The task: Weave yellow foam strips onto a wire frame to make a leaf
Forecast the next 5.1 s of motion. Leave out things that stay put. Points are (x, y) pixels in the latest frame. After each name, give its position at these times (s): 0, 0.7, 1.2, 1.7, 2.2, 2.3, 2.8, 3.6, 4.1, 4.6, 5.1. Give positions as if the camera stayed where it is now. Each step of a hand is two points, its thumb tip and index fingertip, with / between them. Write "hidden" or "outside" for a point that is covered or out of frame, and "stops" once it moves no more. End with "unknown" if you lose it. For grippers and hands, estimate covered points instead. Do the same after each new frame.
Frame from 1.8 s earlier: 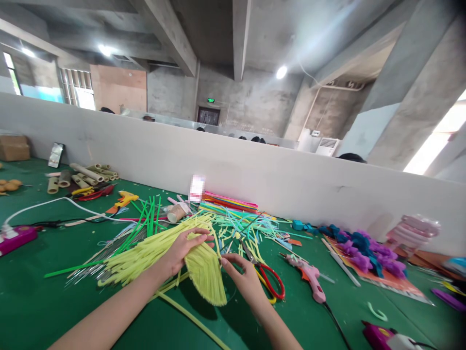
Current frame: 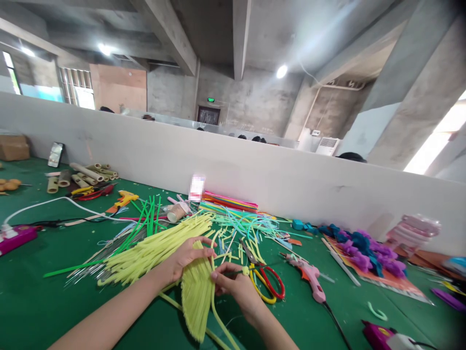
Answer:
yellow woven leaf on wire frame: (197, 295) (205, 292) (207, 291) (208, 289) (207, 290) (207, 290) (206, 290) (184, 283) (178, 296) (178, 297) (175, 301)
left hand: (216, 251)/(214, 245) (214, 252)/(210, 247) (212, 246)/(210, 244) (209, 242)/(208, 246) (209, 240)/(205, 246) (209, 240)/(204, 247) (207, 238)/(204, 246) (208, 241)/(205, 248) (214, 267)/(211, 263) (215, 265)/(210, 271) (212, 266)/(209, 272)
right hand: (213, 272)/(215, 278) (218, 264)/(218, 269) (219, 263)/(221, 269) (219, 262)/(221, 268) (219, 262)/(221, 269) (219, 263)/(220, 269) (219, 263)/(220, 269) (214, 273)/(207, 268) (212, 268)/(211, 267) (214, 266)/(215, 273) (213, 268)/(215, 273)

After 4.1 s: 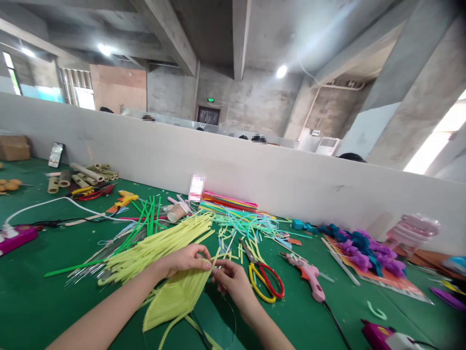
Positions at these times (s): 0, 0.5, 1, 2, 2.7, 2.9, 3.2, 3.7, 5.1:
yellow woven leaf on wire frame: (178, 296) (178, 296) (175, 300) (179, 305) (178, 303) (178, 302) (178, 304) stops
right hand: (212, 267)/(211, 266) (214, 265)/(214, 272) (213, 267)/(215, 273) (213, 268)/(215, 270) (214, 270)/(216, 265) (214, 270)/(216, 266) (213, 270)/(215, 265) (211, 275)/(212, 270) (211, 269)/(214, 277)

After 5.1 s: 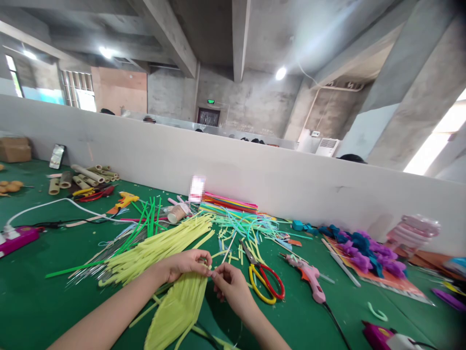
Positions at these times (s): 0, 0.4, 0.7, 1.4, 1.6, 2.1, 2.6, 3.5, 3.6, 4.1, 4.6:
yellow woven leaf on wire frame: (178, 308) (177, 309) (183, 297) (185, 304) (183, 307) (184, 306) (183, 307) (187, 294) (187, 293) (181, 303) (182, 305)
left hand: (212, 275)/(210, 267) (211, 275)/(210, 267) (214, 262)/(210, 266) (215, 265)/(210, 267) (215, 268)/(211, 268) (216, 267)/(212, 269) (216, 268)/(210, 270) (214, 266)/(211, 267) (214, 265)/(211, 264) (214, 290)/(217, 281) (210, 297)/(216, 283)
right hand: (211, 270)/(214, 278) (210, 272)/(213, 278) (217, 264)/(218, 272) (218, 264)/(217, 275) (217, 266)/(216, 276) (218, 263)/(215, 277) (216, 268)/(217, 280) (219, 263)/(221, 273) (219, 263)/(220, 273) (215, 270)/(215, 282) (214, 269)/(216, 282)

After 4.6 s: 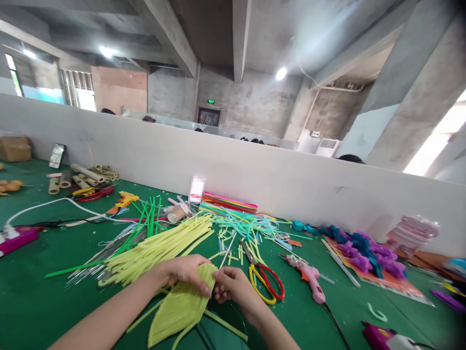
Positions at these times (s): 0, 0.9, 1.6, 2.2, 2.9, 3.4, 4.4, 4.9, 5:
yellow woven leaf on wire frame: (182, 305) (182, 302) (184, 292) (189, 268) (196, 261) (196, 254) (200, 243) (197, 238) (198, 238)
left hand: (210, 297)/(216, 283) (209, 293)/(215, 278) (211, 281)/(214, 266) (207, 243)/(205, 237) (206, 236)/(203, 231) (201, 231)/(197, 226) (210, 241)/(208, 237) (205, 236)/(207, 236) (207, 240)/(209, 238)
right hand: (214, 270)/(216, 282) (212, 275)/(214, 275) (215, 270)/(216, 273) (248, 245)/(225, 254) (227, 258)/(223, 251) (219, 271)/(213, 259) (223, 259)/(216, 267) (217, 268)/(210, 257) (217, 267)/(210, 259)

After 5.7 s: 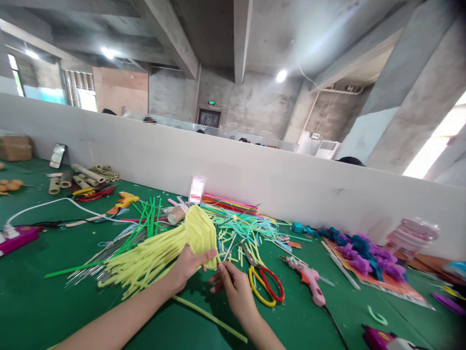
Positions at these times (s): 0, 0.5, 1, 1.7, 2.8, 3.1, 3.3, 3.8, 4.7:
yellow woven leaf on wire frame: (201, 234) (202, 234) (208, 250) (207, 240) (207, 284) (215, 298) (208, 271) (199, 237) (200, 238)
left hand: (217, 251)/(215, 250) (218, 255)/(217, 248) (220, 264)/(220, 261) (219, 257)/(219, 252) (217, 273)/(216, 276) (217, 281)/(214, 278) (220, 272)/(215, 276) (220, 260)/(221, 269) (218, 254)/(219, 248)
right hand: (219, 266)/(213, 275) (216, 267)/(206, 277) (217, 267)/(207, 283) (222, 261)/(221, 266) (222, 264)/(222, 268) (220, 269)/(222, 270) (221, 264)/(222, 266) (225, 264)/(221, 258) (224, 260)/(221, 270)

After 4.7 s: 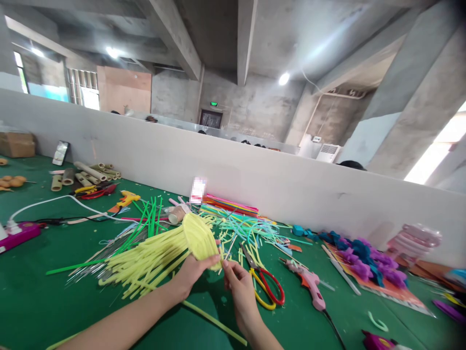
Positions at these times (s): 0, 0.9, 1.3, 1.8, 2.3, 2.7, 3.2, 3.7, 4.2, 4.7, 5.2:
yellow woven leaf on wire frame: (201, 239) (206, 237) (209, 239) (211, 241) (208, 239) (206, 238) (207, 237) (208, 237) (201, 235) (204, 237) (205, 237)
left hand: (219, 255)/(220, 249) (216, 250)/(214, 248) (220, 254)/(215, 247) (221, 258)/(217, 249) (219, 254)/(216, 246) (217, 252)/(215, 244) (216, 248)/(216, 247) (213, 244)/(214, 245) (213, 244)/(216, 240) (216, 247)/(216, 240) (216, 248)/(214, 236)
right hand: (225, 261)/(221, 271) (218, 266)/(214, 269) (221, 264)/(218, 268) (216, 268)/(214, 274) (213, 272)/(209, 272) (208, 277)/(209, 280) (210, 274)/(210, 281) (207, 275)/(209, 282) (222, 263)/(217, 271) (226, 266)/(223, 259) (223, 265)/(224, 270)

